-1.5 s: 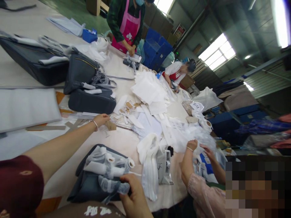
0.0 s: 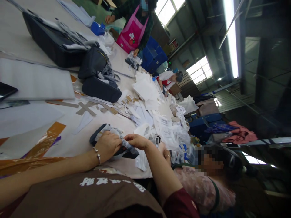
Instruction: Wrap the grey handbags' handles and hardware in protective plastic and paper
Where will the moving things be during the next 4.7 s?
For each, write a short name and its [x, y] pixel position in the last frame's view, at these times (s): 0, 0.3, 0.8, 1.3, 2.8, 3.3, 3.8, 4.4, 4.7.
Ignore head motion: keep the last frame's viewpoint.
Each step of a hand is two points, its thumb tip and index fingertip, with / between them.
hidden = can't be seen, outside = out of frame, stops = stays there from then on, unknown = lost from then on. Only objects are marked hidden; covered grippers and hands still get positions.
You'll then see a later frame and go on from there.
small brown hang tag: hidden hidden hidden hidden [117, 132] [111, 135] [114, 138] [119, 140] [119, 142]
left hand: [121, 144]/[119, 146] [120, 146]/[117, 148] [120, 147]/[117, 148] [110, 139]/[112, 140] [120, 133]/[121, 133] [103, 138]/[104, 139] unknown
right hand: [125, 146]/[122, 143] [122, 148]/[120, 147] [123, 150]/[120, 149] [130, 135]/[130, 136] [126, 139]/[126, 139] [126, 139]/[122, 137] [128, 138]/[125, 132] [125, 140]/[126, 128] [123, 138]/[127, 127]

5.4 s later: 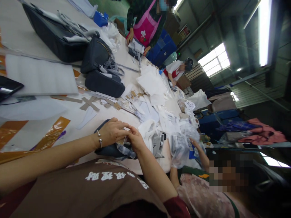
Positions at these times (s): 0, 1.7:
left hand: [128, 134]/[129, 135] [112, 143]/[114, 141]

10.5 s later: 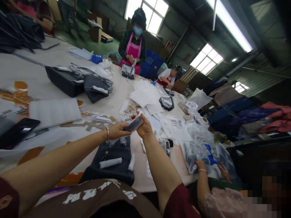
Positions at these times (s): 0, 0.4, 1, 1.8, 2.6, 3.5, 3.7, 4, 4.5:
grey strap in translucent sleeve: [134, 124] [133, 101] [117, 125] [105, 126] [104, 126] [102, 120] [101, 120] [103, 120] [106, 122]
left hand: [132, 134]/[133, 132] [123, 117]/[122, 120] [124, 115]/[124, 119] [110, 115]/[109, 116] [111, 113]/[106, 113] [109, 112]/[107, 108] [108, 113]/[106, 108] [107, 117]/[106, 112] [107, 113]/[111, 114]
right hand: [143, 112]/[137, 113] [126, 119]/[128, 114] [121, 141]/[121, 136] [113, 147]/[113, 144] [113, 145]/[113, 144] [111, 143]/[111, 142] [108, 142]/[110, 140] [112, 137]/[114, 138] [109, 140]/[111, 140]

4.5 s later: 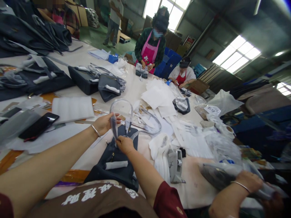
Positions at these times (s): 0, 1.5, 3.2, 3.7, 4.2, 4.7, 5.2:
grey strap in translucent sleeve: [114, 123] [105, 107] [76, 169] [47, 124] [17, 133] [8, 149] hidden
left hand: [115, 114]/[119, 115] [89, 59]/[97, 59] unknown
right hand: [116, 141]/[118, 141] [120, 140]/[119, 142] [82, 207]/[86, 215] [87, 165]/[86, 169] [37, 171]/[46, 167] [10, 199]/[32, 180] unknown

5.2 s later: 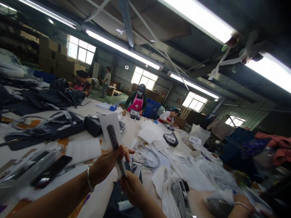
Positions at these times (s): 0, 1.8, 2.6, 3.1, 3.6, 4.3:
grey strap in translucent sleeve: [116, 148] [128, 175] [131, 171] [134, 173] [136, 174] [135, 171]
left hand: [123, 145]/[122, 159] [125, 183]/[137, 182] [124, 172]/[130, 178] [126, 170]/[140, 173] [141, 170]/[138, 173] [139, 161]/[139, 157]

